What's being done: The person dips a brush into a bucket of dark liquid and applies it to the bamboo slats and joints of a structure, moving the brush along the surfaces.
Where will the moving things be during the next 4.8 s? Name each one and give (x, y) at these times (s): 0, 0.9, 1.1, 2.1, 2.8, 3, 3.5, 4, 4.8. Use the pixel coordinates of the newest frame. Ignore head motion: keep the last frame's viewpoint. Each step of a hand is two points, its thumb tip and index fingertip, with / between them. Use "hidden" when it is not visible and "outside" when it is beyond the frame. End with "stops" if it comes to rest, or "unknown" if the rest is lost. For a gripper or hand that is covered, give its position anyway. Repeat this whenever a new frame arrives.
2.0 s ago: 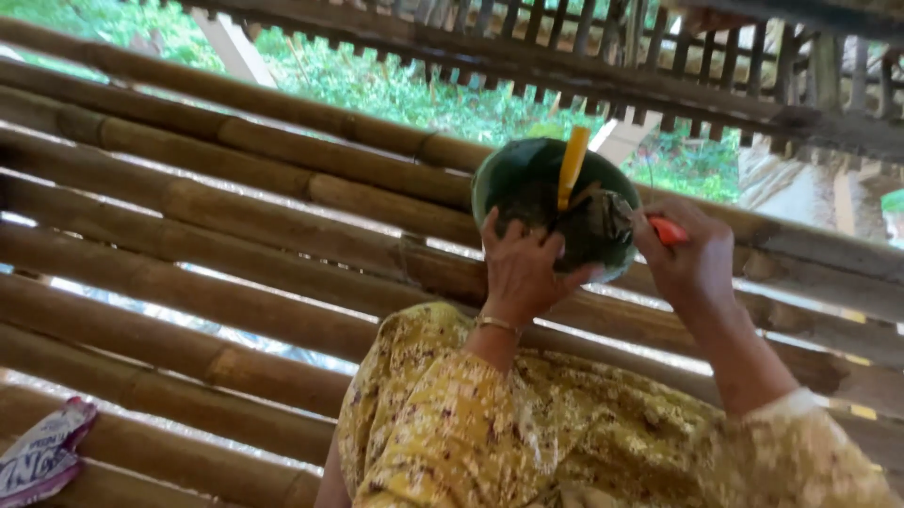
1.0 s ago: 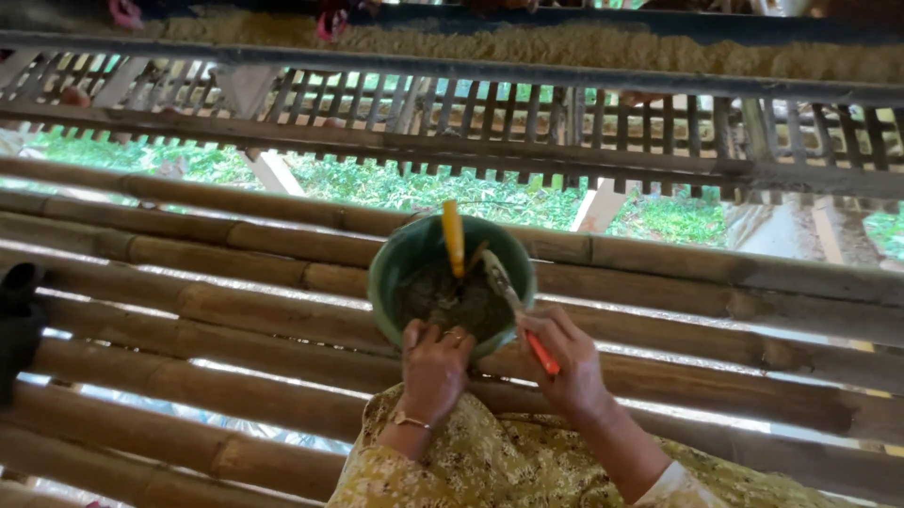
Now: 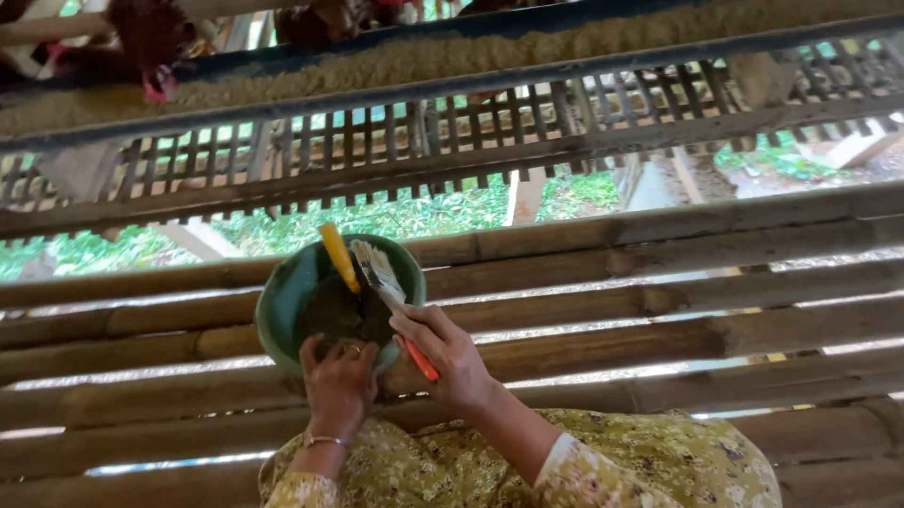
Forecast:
green plastic bucket: (339, 309) (488, 289) (497, 278) (489, 285) (495, 288) (523, 287) (570, 275) (606, 268) (609, 263)
orange-handled paintbrush: (395, 308) (628, 216) (569, 254) (473, 336) (469, 331) (503, 333) (578, 319) (633, 291) (635, 246)
yellow-handled paint roller: (347, 275) (347, 275) (347, 275) (519, 246) (597, 302) (619, 317) (690, 312) (764, 170) (752, 147)
left hand: (368, 362)/(376, 351) (493, 368)/(510, 346) (551, 329)/(521, 322) (463, 310)/(457, 309) (459, 324)/(460, 314) (479, 331)/(477, 321) (533, 324)/(529, 308) (582, 317)/(554, 296) (591, 199)/(576, 174)
right hand: (396, 344)/(393, 317) (637, 233)/(631, 231) (578, 267)/(575, 258) (532, 228)/(539, 230) (640, 351)/(650, 317) (643, 364)/(654, 338) (682, 341)/(694, 335) (740, 214)/(740, 206) (729, 191)/(729, 167)

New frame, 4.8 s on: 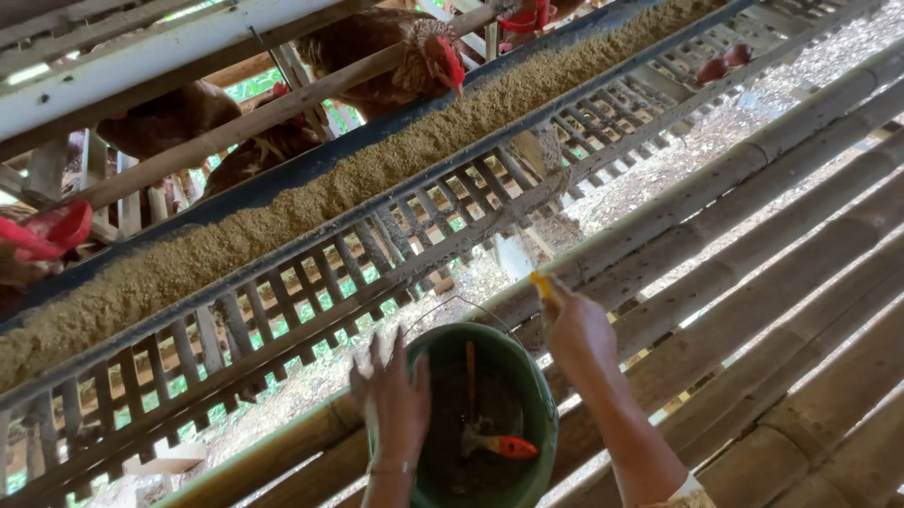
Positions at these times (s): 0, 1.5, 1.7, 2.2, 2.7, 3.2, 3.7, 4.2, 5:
green plastic bucket: (470, 421) (439, 431) (441, 432) (435, 432) (431, 435) (433, 426) stops
yellow-handled paint roller: (537, 279) (510, 328) (537, 280) (491, 321) (527, 289) (530, 293) (505, 313) (507, 307) (509, 306)
left hand: (423, 354)/(399, 326) (378, 375)/(362, 359) (377, 374)/(362, 362) (375, 377)/(354, 355) (375, 377)/(347, 352) (424, 344)/(417, 326) (434, 346)/(428, 342) stops
right hand: (550, 302)/(542, 270) (518, 354)/(523, 323) (535, 303)/(546, 274) (495, 351)/(502, 315) (527, 321)/(540, 287) (535, 310)/(532, 294) (519, 345)/(517, 317) (519, 332)/(518, 308) (517, 344)/(521, 306)

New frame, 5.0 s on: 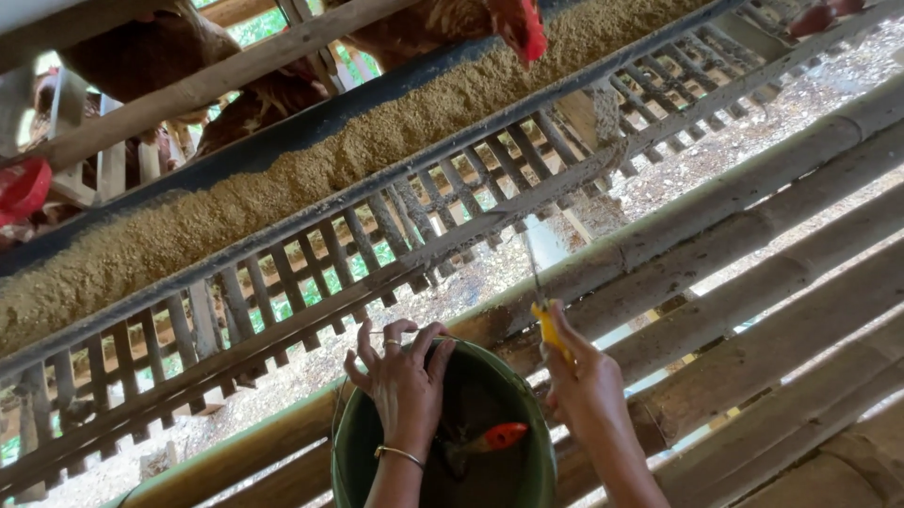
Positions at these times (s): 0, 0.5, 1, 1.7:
yellow-handled paint roller: (542, 309) (562, 284) (519, 322) (585, 309)
right hand: (548, 353)/(555, 306) (564, 322)/(579, 282) (526, 364)/(532, 321) (596, 355)/(605, 312)

